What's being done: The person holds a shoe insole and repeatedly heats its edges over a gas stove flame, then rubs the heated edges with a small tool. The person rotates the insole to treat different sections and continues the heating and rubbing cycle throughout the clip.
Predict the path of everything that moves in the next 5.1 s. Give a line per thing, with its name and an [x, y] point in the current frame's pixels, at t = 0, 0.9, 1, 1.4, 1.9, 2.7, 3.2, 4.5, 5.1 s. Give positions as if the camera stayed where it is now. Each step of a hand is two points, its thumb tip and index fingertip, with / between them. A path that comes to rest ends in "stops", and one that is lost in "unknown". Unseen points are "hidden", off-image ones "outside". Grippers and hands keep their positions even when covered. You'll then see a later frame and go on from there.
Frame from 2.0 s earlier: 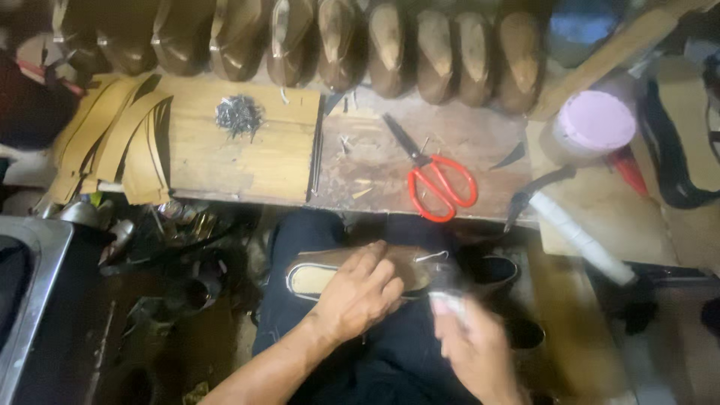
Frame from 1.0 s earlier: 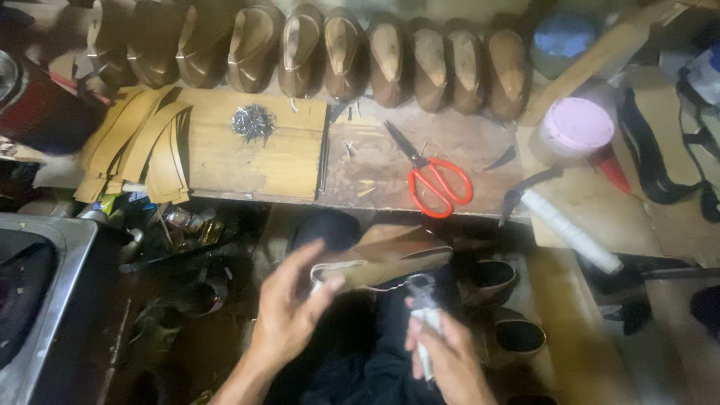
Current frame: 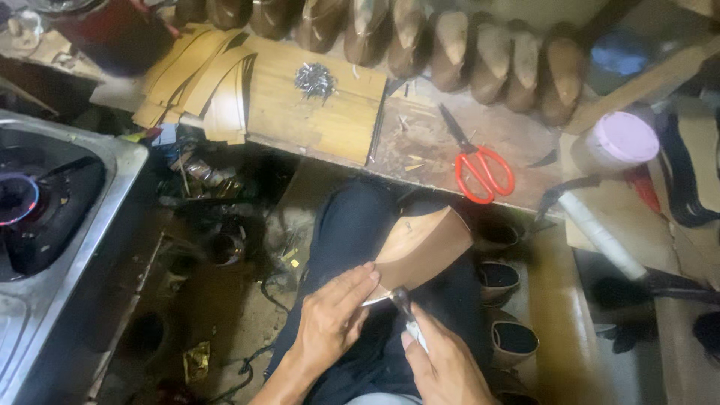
brown leather shoe on a wooden last: [414, 252] [408, 232] [410, 234] [414, 233] [415, 230] [416, 237] [419, 233] [409, 233] [404, 231]
lasting pincers with white-wrapped handles: [411, 322] [392, 295] [396, 310] [416, 292] [406, 281] [421, 287] [415, 281] [437, 299] [433, 279]
left hand: [362, 309]/[373, 275] [372, 264]/[379, 239] [371, 270]/[380, 242] [373, 278]/[386, 248] [375, 259]/[381, 238] [382, 272]/[386, 239] [389, 258]/[391, 234] [367, 264]/[383, 219] [364, 263]/[373, 217]
right hand: [407, 337]/[407, 297] [389, 307]/[390, 298] [394, 314]/[385, 312] [421, 309]/[409, 278] [410, 295]/[411, 288] [422, 302]/[412, 281] [420, 297]/[422, 292] [418, 290]/[421, 280] [425, 284]/[429, 283]

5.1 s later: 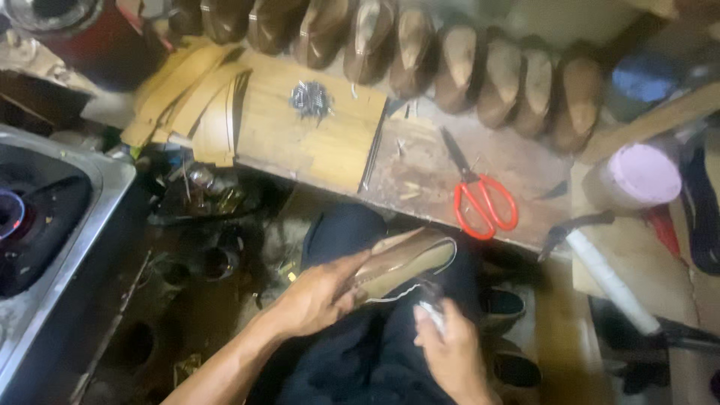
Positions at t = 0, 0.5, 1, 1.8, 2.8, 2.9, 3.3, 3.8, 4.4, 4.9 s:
brown leather shoe on a wooden last: [399, 263] [434, 327] [383, 303] [376, 269] outside outside [242, 254] [376, 307] [436, 336] [416, 338]
lasting pincers with white-wrapped handles: [431, 309] [503, 330] [423, 380] [466, 312] outside [25, 183] [334, 226] [463, 331] [478, 321] [462, 340]
left hand: [356, 295]/[368, 246] [348, 310]/[381, 273] [352, 279]/[357, 258] [337, 258]/[351, 243] [349, 244]/[360, 227] [347, 244]/[360, 228] [198, 258]/[247, 228] [392, 295]/[381, 249] [457, 337]/[461, 285] [439, 302]/[443, 273]
right hand: [422, 315]/[426, 313] [484, 342]/[472, 318] [406, 370]/[427, 348] [424, 316]/[433, 280] [14, 202]/outside [25, 202]/[4, 167] [313, 248]/[309, 214] [451, 347]/[444, 324] [495, 355]/[479, 308] [458, 349]/[465, 310]

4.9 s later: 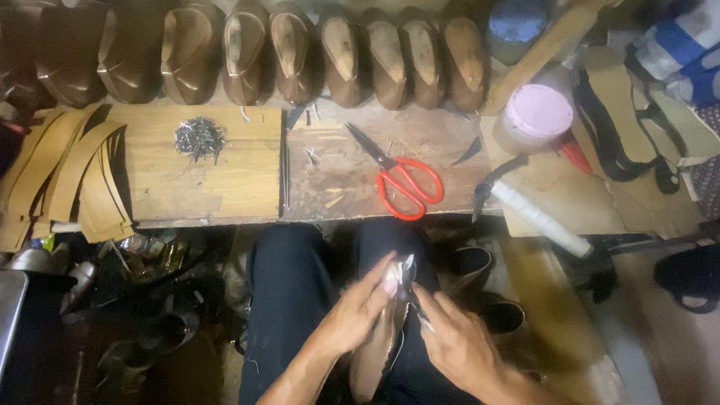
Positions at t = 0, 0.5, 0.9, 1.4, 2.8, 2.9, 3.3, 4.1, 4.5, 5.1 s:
brown leather shoe on a wooden last: [380, 328] [392, 334] [384, 332] [386, 335] [394, 343] [400, 345] [404, 349] [400, 349] stops
lasting pincers with white-wrapped handles: [422, 315] [437, 306] [431, 319] [430, 310] [440, 346] [438, 351] [448, 331] [438, 327] [447, 331] [428, 334]
left hand: [390, 287]/[390, 256] [409, 303]/[399, 262] [396, 285]/[395, 258] [400, 285]/[403, 256] [405, 306]/[403, 271] [412, 311]/[408, 273] [417, 316]/[416, 274] [412, 299]/[417, 274] [418, 313]/[416, 279] [411, 302]/[416, 278]
right hand: [421, 324]/[416, 286] [458, 329]/[439, 283] [424, 324]/[420, 294] [432, 320]/[428, 278] [433, 344]/[423, 337] [433, 352]/[424, 339] [462, 354]/[451, 303] [439, 339]/[442, 302] [445, 349]/[442, 317] [429, 345]/[435, 322]

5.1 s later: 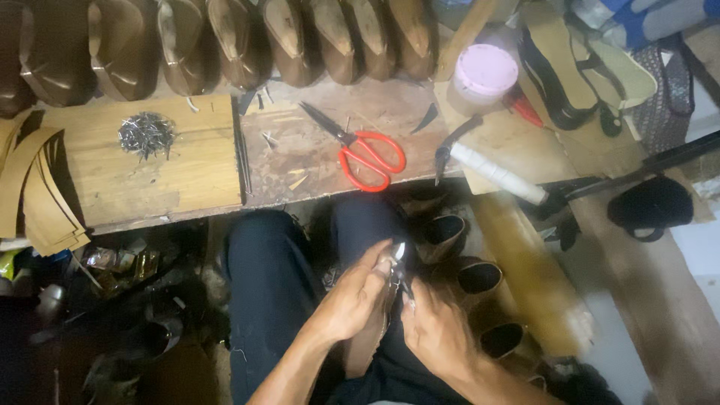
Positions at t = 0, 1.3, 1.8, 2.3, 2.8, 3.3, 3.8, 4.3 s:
brown leather shoe on a wooden last: [376, 313] [375, 317] [360, 322] [347, 322] [333, 314] [347, 292] [342, 285] [342, 284]
lasting pincers with white-wrapped handles: [407, 295] [415, 314] [385, 324] [362, 328] [379, 363] [383, 356] hidden hidden
hammer with white-wrapped handle: [487, 168] [487, 168] [487, 168] [487, 168] [487, 168] [474, 161] [368, 238] [369, 238]
left hand: [383, 263]/[388, 242] [385, 303]/[381, 256] [354, 306]/[366, 262] [327, 310]/[341, 270] [303, 301]/[318, 267] [335, 233]/[346, 231] [295, 219]/[341, 218] [296, 219]/[338, 216]
right hand: [408, 304]/[412, 282] [410, 322]/[410, 316] [390, 336]/[393, 321] [370, 340]/[375, 330] [379, 368]/[382, 332] [470, 167]/[474, 140] [360, 254]/[355, 222] [365, 261]/[367, 239]

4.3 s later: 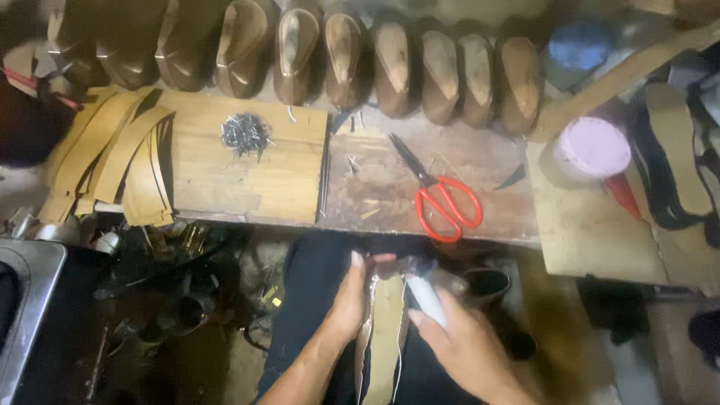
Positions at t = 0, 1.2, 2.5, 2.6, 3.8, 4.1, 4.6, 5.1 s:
brown leather shoe on a wooden last: [384, 333] [383, 334] [385, 332] [386, 332] [386, 337] [412, 373] [386, 373] [377, 360]
hammer with white-wrapped handle: [428, 299] [422, 297] [444, 302] [547, 337] [466, 296] [494, 342] [572, 255] [605, 252]
left hand: [355, 254]/[395, 259] [348, 249]/[394, 251] [352, 247]/[394, 249] [352, 248]/[395, 251] [391, 272]/[405, 270] [423, 334]/[424, 322] [398, 344]/[392, 304] [369, 308]/[370, 291]
right hand: [416, 320]/[422, 296] [410, 317]/[412, 287] [438, 333]/[437, 296] [457, 349]/[450, 317] [467, 318]/[477, 276] [500, 364]/[498, 313] [568, 275]/[580, 238] [526, 304]/[531, 284]

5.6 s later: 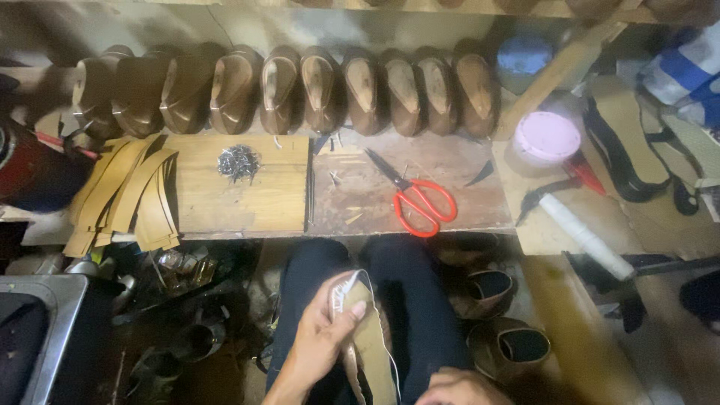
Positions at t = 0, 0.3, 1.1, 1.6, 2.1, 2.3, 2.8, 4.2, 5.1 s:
brown leather shoe on a wooden last: [367, 340] [371, 343] [402, 362] [369, 327] [368, 307] [361, 304] [379, 323] [360, 309] [356, 337]
lasting pincers with white-wrapped handles: hidden [447, 381] [453, 395] [448, 290] [292, 165] [300, 169] [419, 312] [406, 295] [408, 344]
left hand: [362, 307]/[358, 277] [379, 332]/[367, 281] [419, 385]/[401, 304] [352, 270]/[360, 259] [356, 266]/[364, 257] [353, 272]/[356, 260] [387, 310]/[380, 279] [350, 312]/[344, 256] [360, 322]/[354, 277]
right hand: outside [453, 368]/[450, 358] outside [443, 305]/[449, 312] [313, 175]/[312, 175] [313, 179]/[315, 177] [419, 322]/[419, 320] [421, 310]/[394, 267] [416, 354]/[414, 344]

